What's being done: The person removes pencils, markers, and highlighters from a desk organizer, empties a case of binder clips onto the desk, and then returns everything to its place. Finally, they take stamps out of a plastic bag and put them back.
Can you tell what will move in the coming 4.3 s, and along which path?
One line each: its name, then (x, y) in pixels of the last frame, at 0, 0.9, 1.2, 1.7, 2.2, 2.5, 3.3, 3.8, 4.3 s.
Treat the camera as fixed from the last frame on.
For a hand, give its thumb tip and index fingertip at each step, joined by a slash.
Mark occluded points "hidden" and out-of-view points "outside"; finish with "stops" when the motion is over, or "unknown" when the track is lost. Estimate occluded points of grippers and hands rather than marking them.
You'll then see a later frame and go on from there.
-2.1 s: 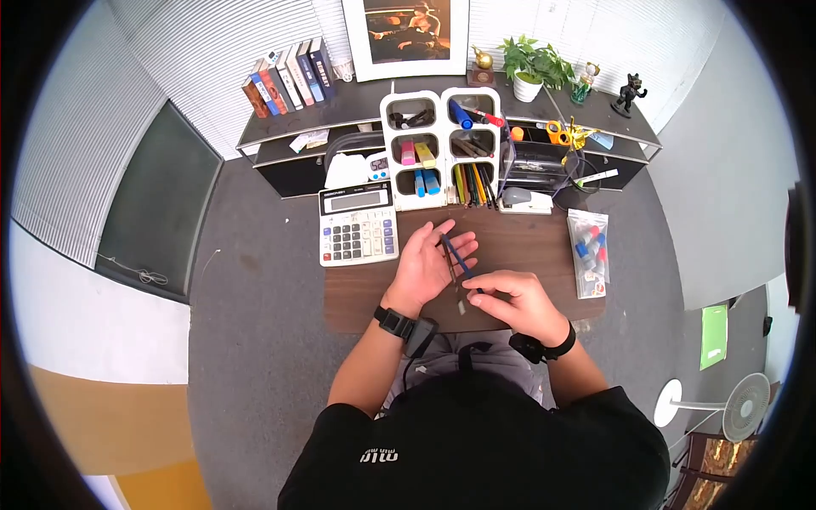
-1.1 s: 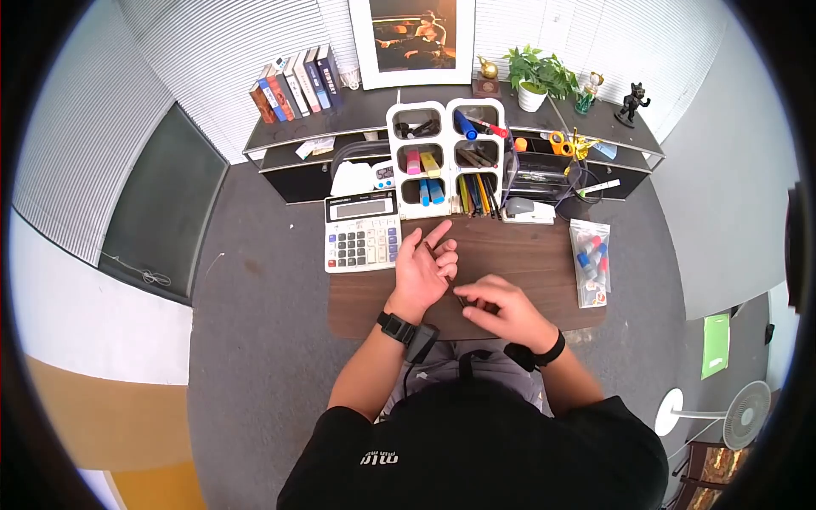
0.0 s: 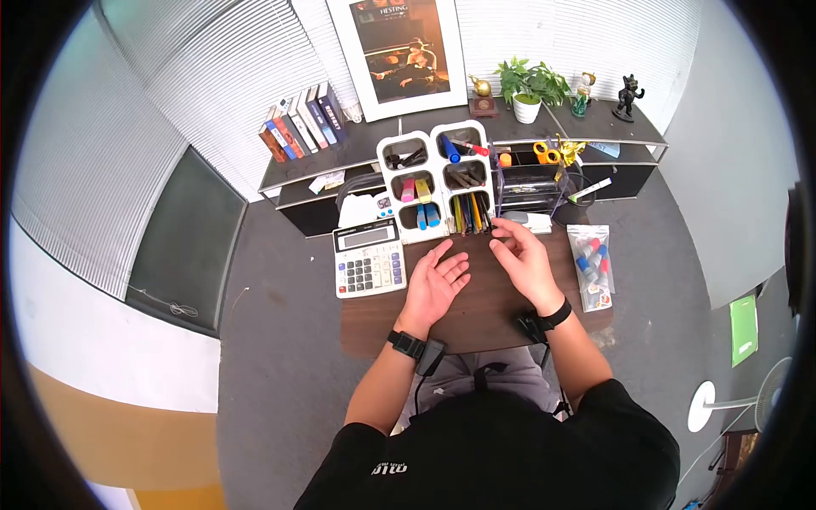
left hand: (431, 251)/(450, 241) (465, 249)/(453, 221) (467, 248)/(458, 220) (458, 217)/(460, 208) (474, 236)/(473, 217) (471, 241)/(472, 217) (479, 240)/(478, 215) (472, 244)/(475, 212) (447, 220)/(451, 235)

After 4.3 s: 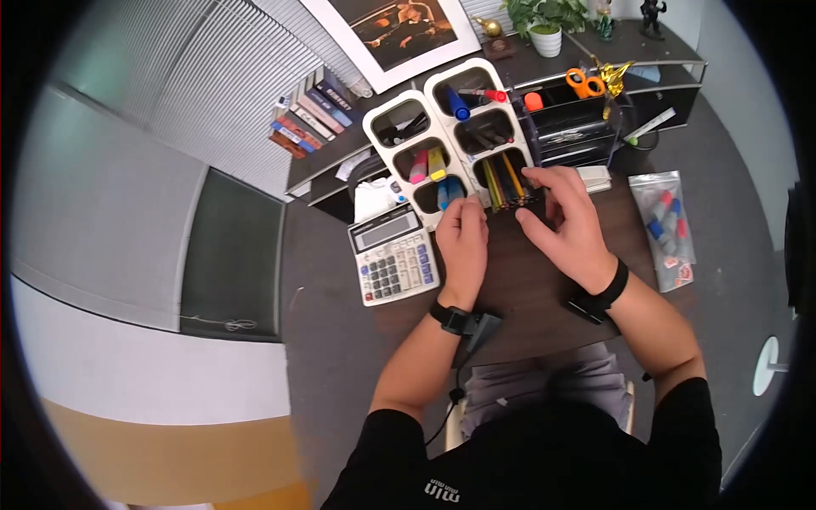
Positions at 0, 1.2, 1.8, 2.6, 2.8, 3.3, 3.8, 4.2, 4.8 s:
natural wood pencil: hidden hidden hidden (555, 235) (555, 230) (565, 229) (561, 245) (534, 185) (483, 143)
left hand: (472, 197)/(481, 216) (488, 198)/(519, 196) (538, 249)/(559, 241) (549, 243)/(559, 233) (551, 244)/(558, 236) (554, 245)/(557, 239) (562, 259)/(572, 254) (555, 267)/(551, 255) (547, 264)/(547, 256)
right hand: (526, 217)/(526, 173) (487, 190)/(473, 165) (512, 166)/(497, 152) (568, 267)/(567, 246) (564, 272)/(565, 247) (560, 272)/(560, 249) (570, 271)/(574, 246) (577, 209)/(571, 189) (503, 153)/(504, 151)

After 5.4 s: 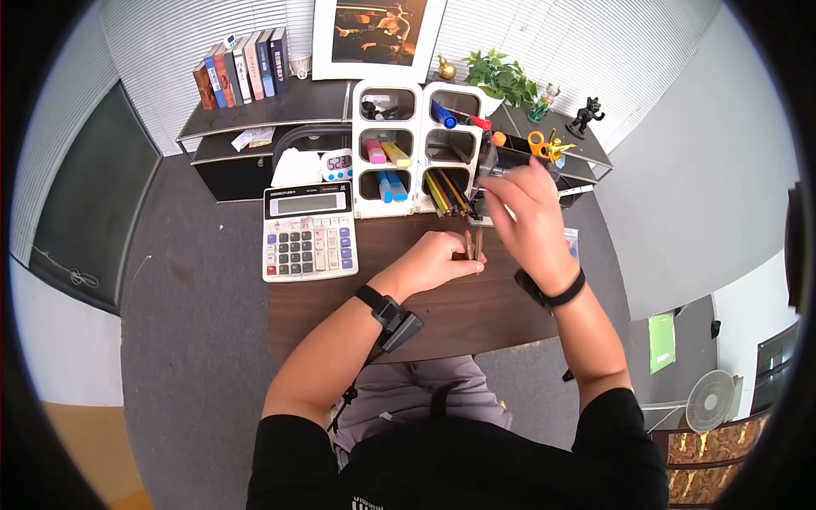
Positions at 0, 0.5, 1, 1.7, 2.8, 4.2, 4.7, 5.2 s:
natural wood pencil: (478, 245) (471, 230) (442, 154) (444, 151) hidden hidden hidden hidden
natural wood pencil: (469, 246) (462, 230) (471, 242) (463, 236) (447, 154) hidden hidden hidden
blue marker: (444, 113) (444, 113) (444, 113) (444, 113) (444, 113) (496, 220) (493, 258) (499, 266)
white marker with red cap: (474, 120) (474, 120) (474, 120) (474, 120) (474, 120) (476, 232) (472, 261) (477, 270)
black marker: hidden hidden hidden hidden hidden (484, 225) (485, 258) (490, 263)
left hand: (478, 267)/(480, 263) (481, 244)/(493, 240) (486, 254)/(494, 255) (485, 252)/(493, 253) (483, 249)/(492, 247) (485, 249)/(494, 239) (492, 270)/(488, 256) (492, 284)/(496, 258)
right hand: (494, 197)/(489, 184) (498, 264)/(501, 244) (461, 164)/(464, 162) (488, 233)/(485, 212) (465, 166)/(462, 157) (520, 253)/(532, 232) (488, 286)/(496, 269) (492, 287)/(498, 271)

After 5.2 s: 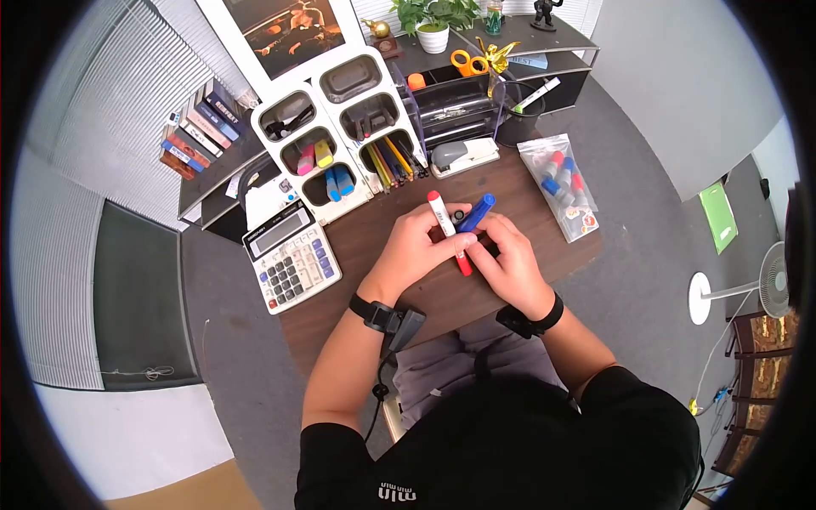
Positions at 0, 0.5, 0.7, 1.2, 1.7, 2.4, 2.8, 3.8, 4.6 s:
blue marker: (474, 217) (462, 223) (458, 212) (447, 206) (470, 210) (449, 187) (405, 189) (351, 89) (340, 95)
white marker with red cap: (449, 232) (446, 240) (444, 239) (434, 225) (454, 231) (440, 211) (386, 207) (396, 207) (377, 109)
black marker: (459, 219) (468, 213) (471, 211) (468, 205) (554, 143) (364, 83) (371, 79) stops
left hand: (471, 241)/(468, 209) (476, 247)/(474, 213) (470, 238)/(469, 215) (465, 225)/(460, 209) (471, 237)/(462, 230) (456, 219)/(453, 216) (401, 190)/(434, 179) (385, 187)/(438, 184) (386, 193)/(440, 181)
right hand: (471, 244)/(471, 225) (465, 255)/(472, 236) (460, 259)/(469, 239) (466, 247)/(469, 221) (522, 195)/(520, 160) (359, 104)/(352, 89) (433, 226)/(420, 187) (353, 120)/(331, 96) (418, 131)/(400, 111)

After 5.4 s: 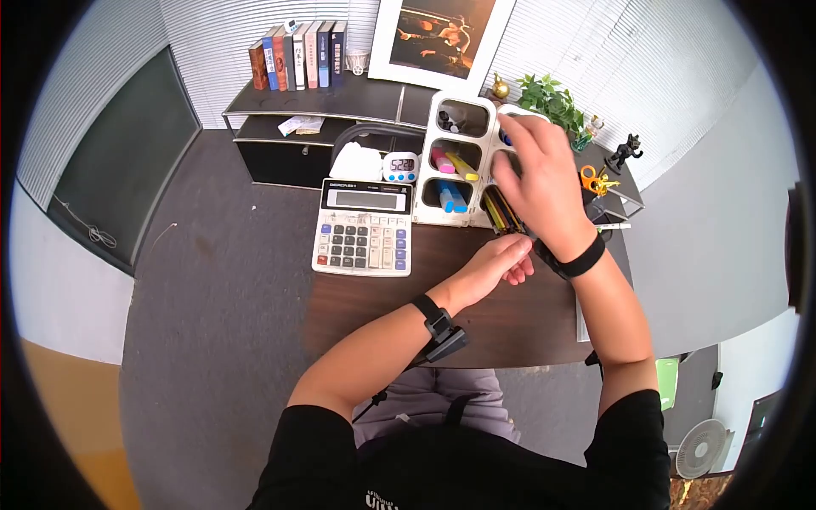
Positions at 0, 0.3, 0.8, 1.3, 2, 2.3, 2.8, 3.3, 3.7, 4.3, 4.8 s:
slim black pen: hidden hidden hidden (540, 235) (523, 272) (531, 270) (542, 165) (488, 133) (492, 138) (504, 139) (504, 139)
white marker with black cap: hidden hidden (450, 126) (539, 221) (527, 279) (532, 280) (533, 284) (536, 289) (537, 289) (536, 285) (522, 272)
white marker with black cap: hidden hidden (452, 122) (543, 215) (533, 278) (535, 281) (534, 284) (534, 288) (534, 288) (527, 285) (527, 294)
left hand: (522, 236)/(537, 253) (476, 200)/(518, 244) (500, 217)/(516, 269) (524, 238)/(537, 245) (531, 280)/(533, 273) (529, 294)/(535, 281) (515, 187)/(502, 184) (463, 134)/(454, 121) (470, 142)/(468, 127) (520, 311)/(514, 298) (509, 284)/(511, 284)
right hand: (503, 153)/(505, 118) (449, 138)/(461, 125) (458, 132)/(452, 120) (564, 240)/(568, 220) (526, 301)/(525, 289) (527, 303)/(525, 291) (528, 307)/(527, 295) (529, 311)/(531, 298) stops

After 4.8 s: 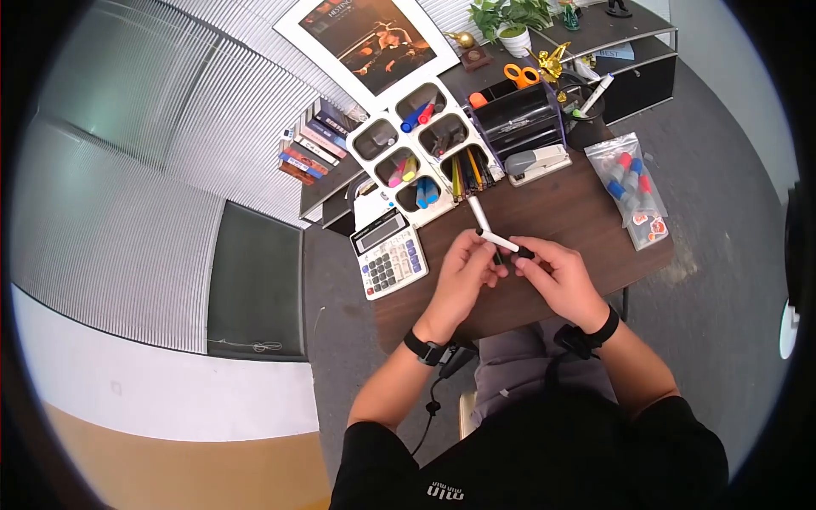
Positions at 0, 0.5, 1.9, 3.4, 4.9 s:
white marker with black cap: (485, 227) (363, 149) (377, 144) hidden hidden
white marker with black cap: (505, 244) (507, 241) (342, 166) hidden hidden
yellow highlighter: (409, 170) (409, 170) (409, 170) (468, 243) (494, 242)
pink highlighter: (396, 175) (396, 175) (396, 175) (493, 256) (517, 230)
left hand: (486, 242)/(492, 240) (370, 149)/(363, 145) (347, 172)/(338, 167) (435, 268)/(433, 244) (500, 272)/(489, 239)
right hand: (522, 262)/(514, 238) (523, 264)/(518, 242) (520, 266)/(514, 250) (509, 280)/(508, 269) (518, 263)/(516, 242)

